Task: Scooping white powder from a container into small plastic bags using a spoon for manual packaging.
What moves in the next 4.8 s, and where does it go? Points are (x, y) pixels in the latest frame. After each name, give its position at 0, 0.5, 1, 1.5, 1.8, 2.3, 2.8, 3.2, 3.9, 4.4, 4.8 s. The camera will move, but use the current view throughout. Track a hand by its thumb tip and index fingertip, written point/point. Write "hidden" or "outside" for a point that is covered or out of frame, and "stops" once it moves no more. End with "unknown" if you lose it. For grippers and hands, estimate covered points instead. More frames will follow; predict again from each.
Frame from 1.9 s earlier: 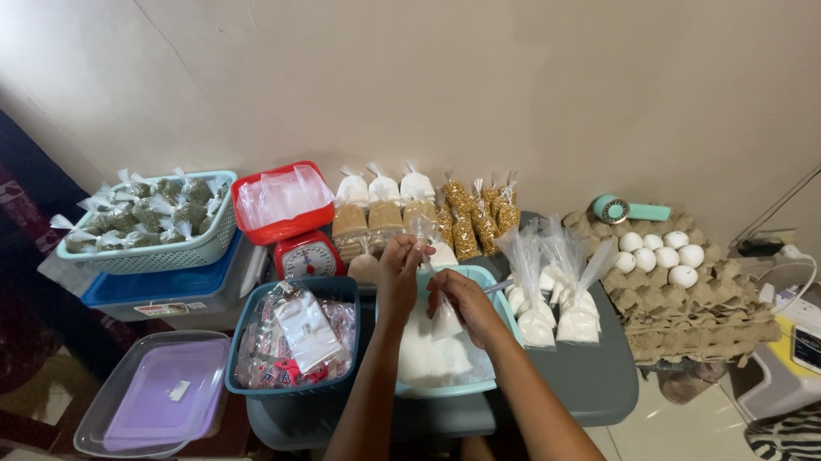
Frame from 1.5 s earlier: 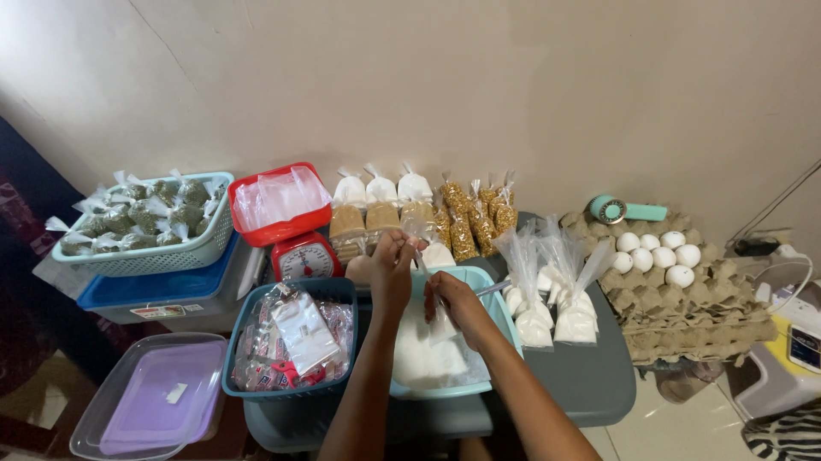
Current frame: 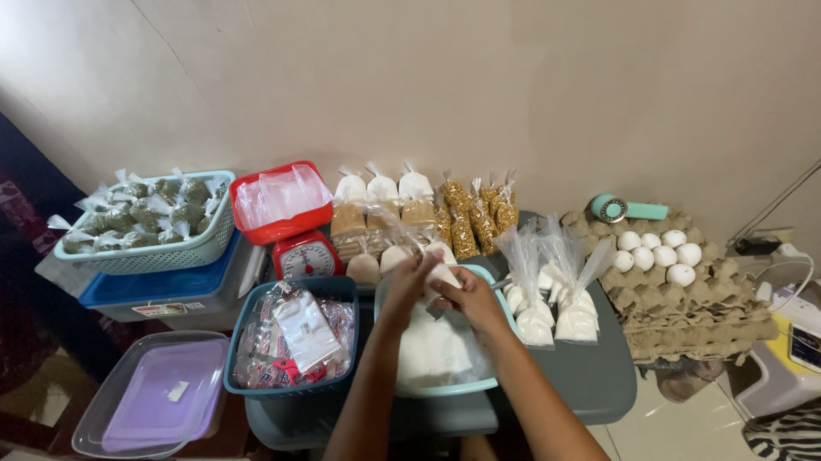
small plastic bag of white powder: (439, 277) (434, 280) (434, 286) (433, 280) (430, 277) (426, 278) (428, 279) (431, 284) (431, 295) stops
left hand: (435, 255)/(435, 264) (438, 270)/(434, 290) (428, 263)/(428, 276) (447, 277)/(444, 283) (442, 273)/(440, 279) (434, 266)/(432, 276) (435, 267)/(433, 273) (427, 261)/(432, 270) (425, 259)/(438, 267) (420, 260)/(430, 269) (415, 253)/(433, 263)
right hand: (433, 286)/(435, 275) (432, 291)/(440, 266) (431, 294)/(443, 283) (443, 280)/(443, 293) (445, 270)/(440, 286) (437, 287)/(436, 294) (434, 290)/(433, 290) (434, 296)/(432, 293) (426, 288)/(431, 296) (421, 301)/(424, 306) (427, 298)/(425, 298)

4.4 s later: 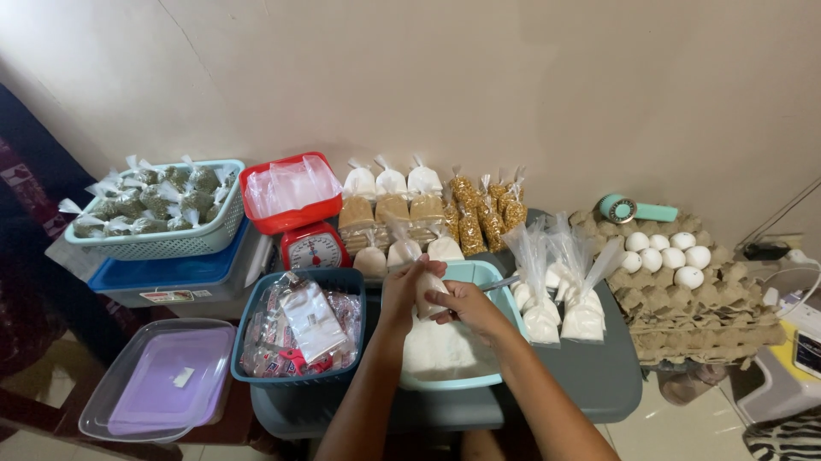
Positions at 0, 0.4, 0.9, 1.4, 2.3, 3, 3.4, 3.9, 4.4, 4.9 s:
small plastic bag of white powder: (430, 292) (433, 289) (437, 287) stops
left hand: (424, 254)/(434, 263) (420, 247)/(437, 257) (441, 256)/(446, 273) (438, 261)/(439, 274) (428, 258)/(438, 269) (426, 258)/(436, 267) (419, 249)/(438, 253) (438, 258)/(439, 266) (430, 248)/(441, 260) (435, 258)/(435, 268)
right hand: (425, 295)/(427, 299) (431, 292)/(429, 292) (436, 285)/(437, 295) (433, 290)/(434, 298) (430, 286)/(432, 298) (430, 287)/(432, 298) (433, 281)/(432, 292) (444, 275)/(440, 287) (432, 294)/(436, 290) (433, 289)/(436, 296)

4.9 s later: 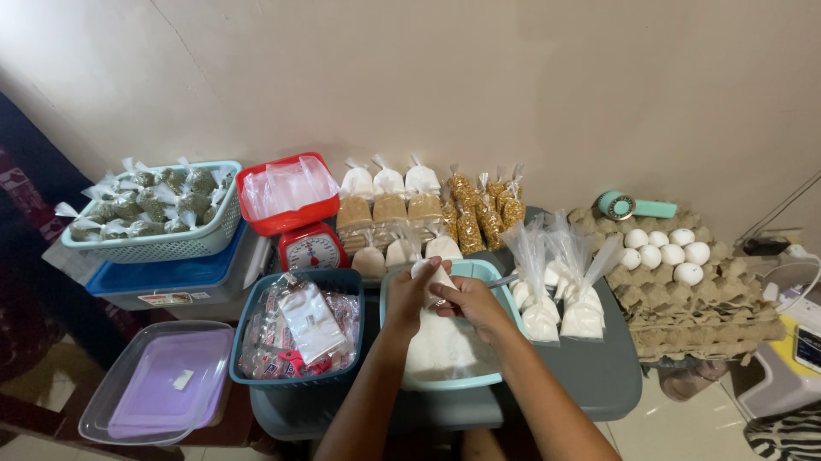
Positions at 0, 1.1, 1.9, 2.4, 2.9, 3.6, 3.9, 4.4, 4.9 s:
left hand: (435, 258)/(434, 267) (418, 248)/(437, 248) (414, 245)/(430, 242) (418, 239)/(433, 240) (413, 244)/(434, 240) (451, 262)/(446, 261) (440, 255)/(442, 262) (430, 248)/(442, 261) (431, 245)/(444, 256)
right hand: (433, 289)/(436, 296) (432, 283)/(440, 280) (440, 276)/(440, 274) (450, 270)/(442, 258) (438, 276)/(442, 281) (440, 285)/(443, 287) (436, 285)/(444, 289) (434, 285)/(433, 288) (438, 283)/(438, 282)

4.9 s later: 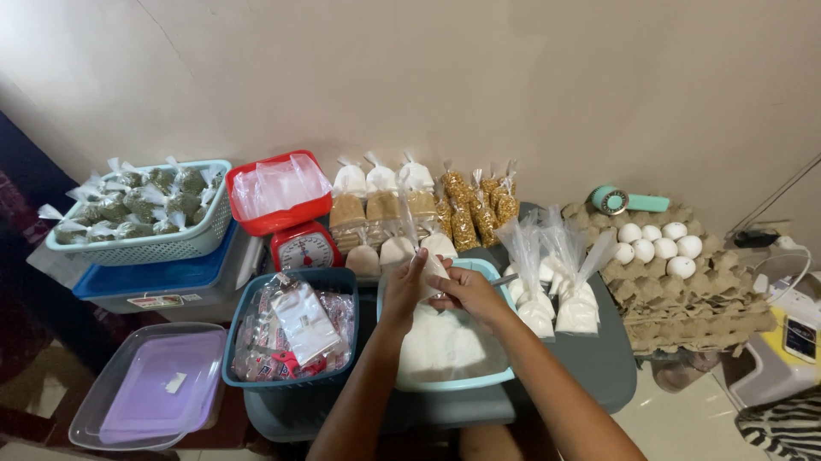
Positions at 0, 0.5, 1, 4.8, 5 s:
small plastic bag of white powder: (431, 275) (433, 278) (458, 261) (573, 330) (573, 330)
left hand: (425, 245)/(438, 255) (419, 245)/(436, 251) (414, 249)/(432, 255) (451, 280)/(446, 279) (442, 276)/(435, 271)
right hand: (433, 282)/(433, 282) (433, 288)/(433, 282) (462, 262)/(461, 256) unknown

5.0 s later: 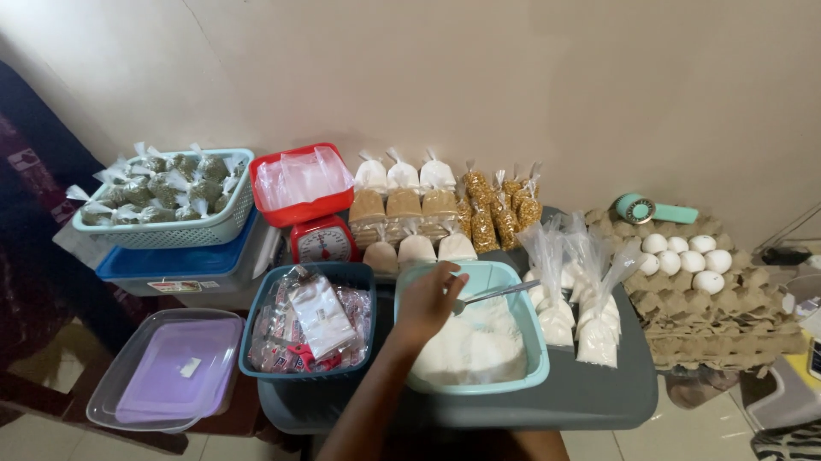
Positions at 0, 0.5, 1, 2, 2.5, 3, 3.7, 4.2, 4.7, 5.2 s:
empty clear plastic bag: hidden hidden hidden hidden hidden (319, 275) (309, 257) (302, 208) (418, 233) (476, 236)
left hand: (461, 278)/(454, 272) (298, 278)/(278, 262) (294, 285)/(300, 289) (329, 295)/(313, 286) (323, 282)/(324, 281) (315, 250)/(320, 246) (294, 213)/(295, 217) (300, 145)/(295, 153) (442, 191)/(432, 189) (475, 255)/(474, 247)

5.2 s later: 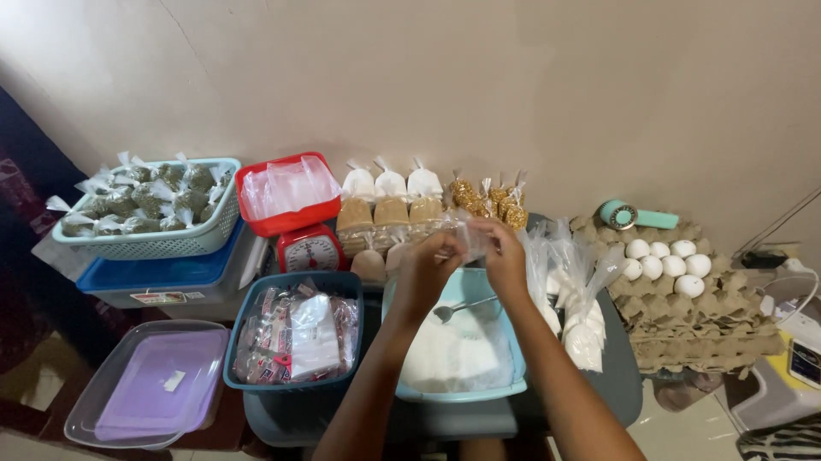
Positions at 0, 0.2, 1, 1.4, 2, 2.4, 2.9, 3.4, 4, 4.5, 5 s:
empty clear plastic bag: (464, 239) (453, 238) (463, 254) (468, 250) (464, 245) (445, 245) (453, 246) (451, 252) (454, 267) (460, 272) (453, 265)
left hand: (463, 258)/(463, 250) (446, 272)/(444, 270) (452, 281)/(444, 272) (451, 277)/(450, 274) (445, 273)/(442, 272) (450, 283)/(446, 279) (444, 268)/(444, 267) (440, 273)/(439, 267) (444, 277)/(443, 269) (457, 287)/(457, 279) (443, 269)/(442, 263)
right hand: (484, 244)/(472, 222) (466, 258)/(466, 244) (459, 268)/(453, 265) (465, 273)/(464, 266) (456, 277)/(457, 260) (471, 268)/(462, 257) (455, 277)/(456, 268) (457, 273)/(452, 267) (459, 274)/(451, 258) (465, 273)/(459, 262) (453, 281)/(462, 263)

